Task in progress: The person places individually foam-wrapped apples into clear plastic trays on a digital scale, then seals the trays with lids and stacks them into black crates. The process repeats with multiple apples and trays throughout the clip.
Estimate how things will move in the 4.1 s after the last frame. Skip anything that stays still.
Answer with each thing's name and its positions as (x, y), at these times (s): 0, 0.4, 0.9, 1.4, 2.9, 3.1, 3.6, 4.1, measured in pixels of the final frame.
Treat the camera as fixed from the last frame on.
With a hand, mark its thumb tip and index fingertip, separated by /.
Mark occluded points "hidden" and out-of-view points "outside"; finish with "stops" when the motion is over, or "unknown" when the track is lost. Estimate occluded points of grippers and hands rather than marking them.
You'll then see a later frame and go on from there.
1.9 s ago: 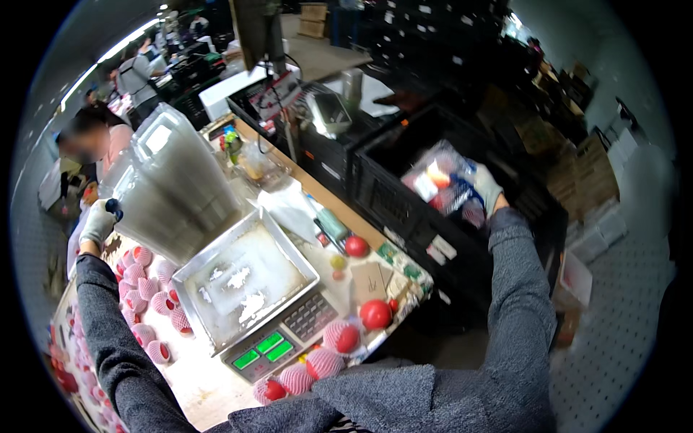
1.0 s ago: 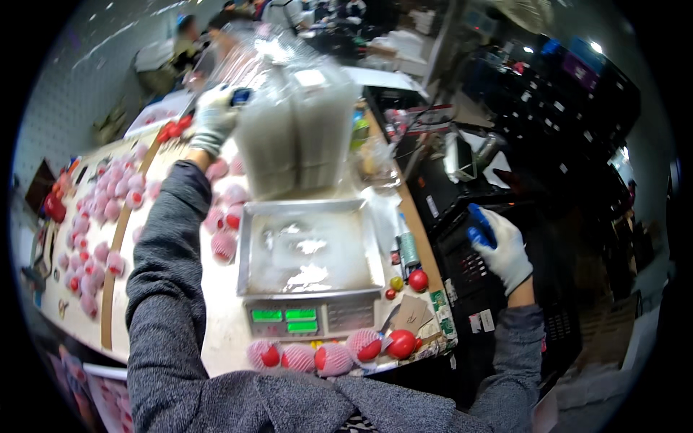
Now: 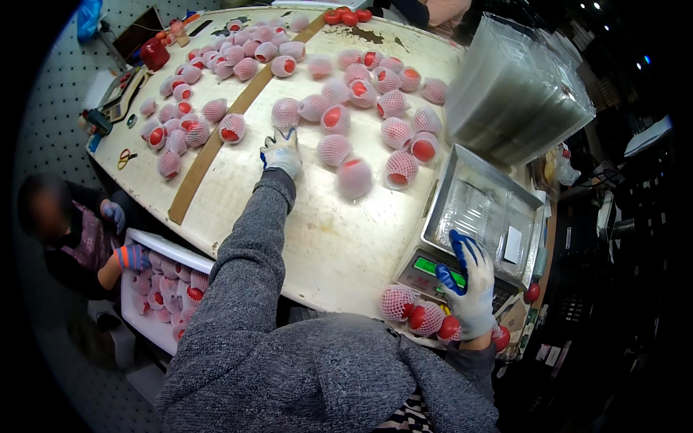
foam-wrapped red fruit: (280, 149) (387, 174) (469, 231) (483, 232) (480, 234) (478, 236) (475, 222) (493, 231)
foam-wrapped red fruit: (354, 179) (367, 177) (383, 175) (488, 198) (492, 204) stops
foam-wrapped red fruit: (313, 107) (313, 107) (313, 107) (313, 107) (478, 207) (477, 202) (474, 200) (475, 208)
left hand: (299, 158)/(287, 134) (369, 157)/(377, 149) (390, 189)/(370, 153) (492, 213)/(484, 170) (464, 228)/(487, 185) (467, 211)/(491, 162) (456, 210)/(488, 177) (464, 226)/(481, 174)
right hand: (443, 274)/(459, 240) (387, 239)/(406, 179) (454, 243)/(477, 211) (466, 236)/(516, 212) (467, 245)/(498, 220) (495, 266)/(505, 260) (463, 232)/(499, 213) (480, 239)/(514, 219)

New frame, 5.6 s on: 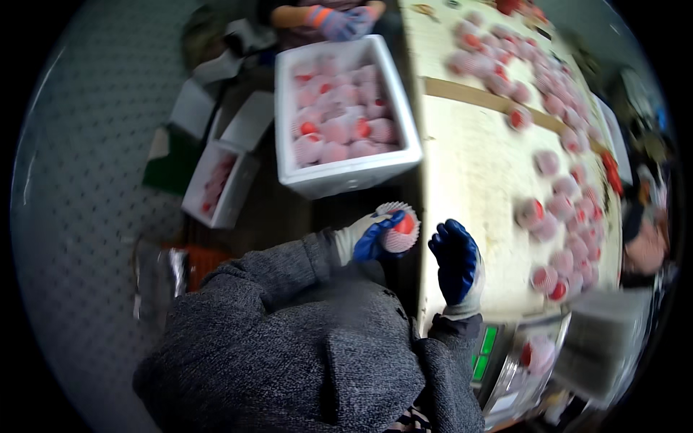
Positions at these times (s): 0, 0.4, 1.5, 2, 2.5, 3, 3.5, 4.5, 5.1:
foam-wrapped red fruit: (535, 356) (535, 356) (535, 356) (535, 356) (535, 356) (537, 340) (542, 335) hidden (538, 329)
foam-wrapped red fruit: (396, 227) (218, 205) hidden hidden hidden hidden hidden hidden hidden
foam-wrapped red fruit: (557, 175) (557, 175) (557, 175) (546, 169) (574, 263) (529, 371) (523, 357) (521, 351) (530, 357)
left hand: (399, 219)/(411, 220) (228, 217)/(231, 212) (512, 207)/(518, 196) (549, 181)/(556, 159) (579, 258)/(590, 244) (519, 341)/(547, 337) (529, 339)/(561, 328) (500, 345)/(527, 340) (533, 321)/(554, 313)
right hand: (445, 248)/(450, 232) (432, 244)/(436, 232) (489, 289)/(479, 275) (485, 300)/(478, 289) (536, 304)/(546, 309) (528, 371)/(527, 378) (536, 363)/(537, 379) (551, 328)/(557, 343) (556, 375)/(557, 378)

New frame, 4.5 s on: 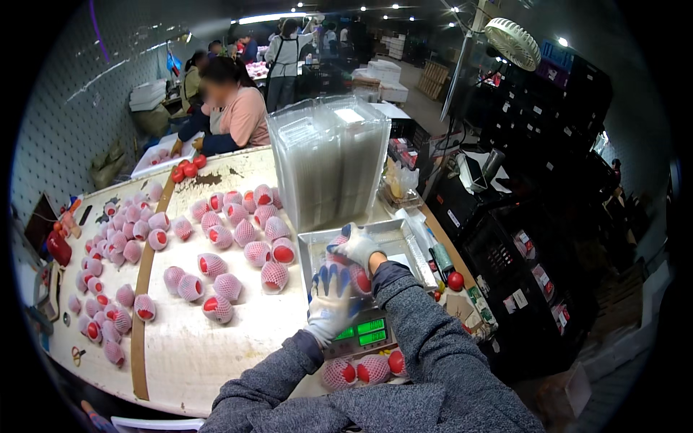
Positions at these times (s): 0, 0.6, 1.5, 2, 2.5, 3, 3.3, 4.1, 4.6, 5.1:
clear plastic clamshell tray: (363, 271) (363, 271) (363, 271) (366, 262) (349, 260) (349, 260) (348, 259) (567, 266) (536, 288) (520, 293)
foam-wrapped red fruit: hidden (329, 280) (336, 270) (338, 274) (340, 273) (343, 273) (346, 274) hidden hidden hidden
foam-wrapped red fruit: (358, 280) (360, 277) (362, 264) (366, 270) (371, 267) (371, 268) (369, 265) hidden hidden hidden
left hand: (356, 308)/(345, 280) (322, 291)/(309, 267) (347, 288)/(326, 252) (341, 304)/(340, 289) (308, 225)/(312, 240) (307, 253)/(311, 250) (305, 247)/(307, 246) (410, 318)/(411, 296) (416, 336)/(413, 322) (421, 336)/(413, 321)
right hand: (330, 249)/(347, 228) (377, 228)/(382, 219) (356, 277)/(368, 248) (413, 267)/(411, 265) (361, 288)/(358, 303) (349, 291)/(335, 298) (353, 291)/(340, 296) (586, 289)/(577, 281) (544, 287)/(543, 280) (540, 280)/(542, 280)

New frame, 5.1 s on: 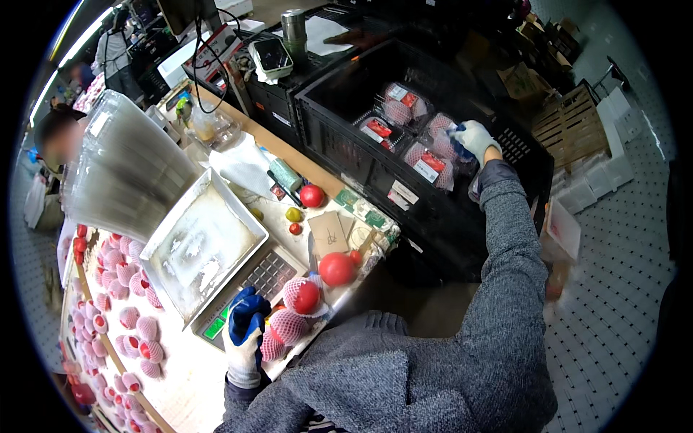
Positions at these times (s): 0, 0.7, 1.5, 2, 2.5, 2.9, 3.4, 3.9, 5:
clear plastic clamshell tray: hidden (72, 179) (66, 95) (182, 269) (190, 263) stops
foam-wrapped red fruit: (135, 335) (135, 335) (135, 335) (135, 335) (134, 315) (169, 272) (191, 284) (194, 276) (201, 276)
foam-wrapped red fruit: hidden (144, 369) (144, 369) (144, 369) (144, 369) (151, 362) (131, 314) (171, 253) (171, 253)
left hand: (262, 319)/(254, 297) (222, 361)/(213, 354) (238, 372)/(235, 375) (161, 330)/(136, 323) (140, 317)/(132, 298) (160, 359)/(145, 351) (131, 316)/(128, 294) (141, 276)/(125, 263) (117, 298)/(106, 293)
right hand: (451, 141)/(456, 139) (181, 115)/(160, 98) (100, 97)/(93, 98) (212, 280)/(193, 269) (141, 330)/(137, 289) (191, 275)/(171, 241) (203, 287)/(191, 247) (204, 281)/(192, 245) (210, 279)/(191, 242)

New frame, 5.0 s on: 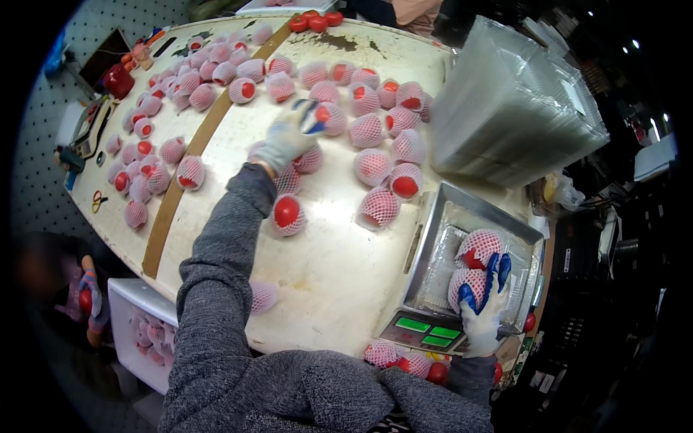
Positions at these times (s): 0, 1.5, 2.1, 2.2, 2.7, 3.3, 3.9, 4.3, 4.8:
clear plastic clamshell tray: (479, 273) (479, 273) (487, 275) (483, 272) (476, 256) (488, 267) (573, 418) (539, 404) hidden
foam-wrapped red fruit: (468, 290) (459, 280) (470, 286) (478, 288) (480, 279) (486, 294) hidden hidden hidden
foam-wrapped red fruit: (481, 250) (481, 250) (481, 250) (487, 244) (483, 232) (498, 237) hidden hidden hidden
foam-wrapped red fruit: (363, 100) (448, 252) (454, 268) (461, 273) (462, 260) (473, 277) hidden hidden hidden
left hand: (319, 126)/(311, 102) (432, 259)/(465, 224) (449, 271)/(458, 255) (457, 209)/(452, 195) (457, 196)/(454, 204) (469, 222)/(473, 224) (481, 369)/(508, 352) (449, 354)/(466, 338) (368, 352)/(372, 336)
right hand: (463, 296)/(494, 263) (445, 288)/(475, 266) (491, 308)/(509, 308) (487, 318)/(519, 305) (439, 285)/(413, 289) (460, 322)/(441, 322) outside (535, 416)/(533, 414) (607, 326)/(614, 305)

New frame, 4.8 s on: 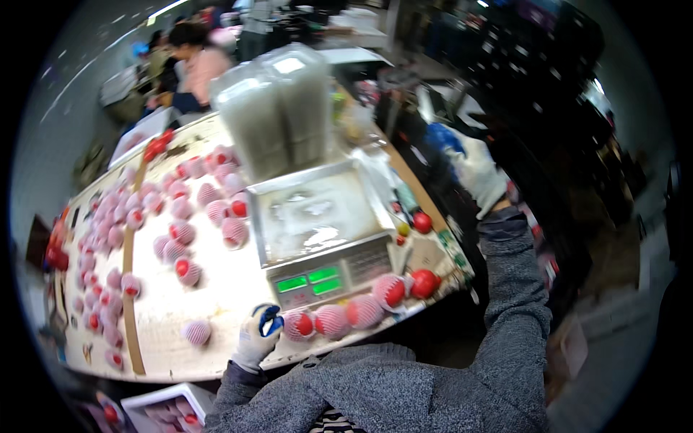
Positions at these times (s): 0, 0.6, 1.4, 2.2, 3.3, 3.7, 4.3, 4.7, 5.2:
clear plastic clamshell tray: (269, 74) (264, 78) (280, 215) (296, 220) (296, 220) (296, 220) (296, 220) (310, 220) (298, 215)
foam-wrapped red fruit: (197, 332) (197, 332) (197, 332) (267, 215) (304, 237) (305, 233) (306, 233) (306, 233) (318, 226)
foam-wrapped red fruit: hidden hidden (153, 270) (153, 270) (292, 204) (298, 204) (298, 204) (298, 204) (302, 199)
foam-wrapped red fruit: (234, 232) (234, 232) (234, 232) (234, 232) (234, 232) (228, 235) (269, 220) (279, 223) (284, 220)
left hand: (279, 326)/(273, 313) (275, 354)/(269, 357) (268, 344)/(261, 342) (188, 269)/(171, 250) (304, 212)/(290, 185) (249, 243)/(237, 221) (273, 203)/(267, 193) (276, 232)/(274, 220) (262, 188)/(267, 195)
right hand: (436, 144)/(433, 128) (267, 89)/(265, 89) (300, 201)/(289, 196) (249, 234)/(264, 188) (301, 247)/(312, 198) (301, 249)/(316, 206) (327, 232)/(343, 202) (363, 230)/(379, 227) (286, 252)/(282, 266)

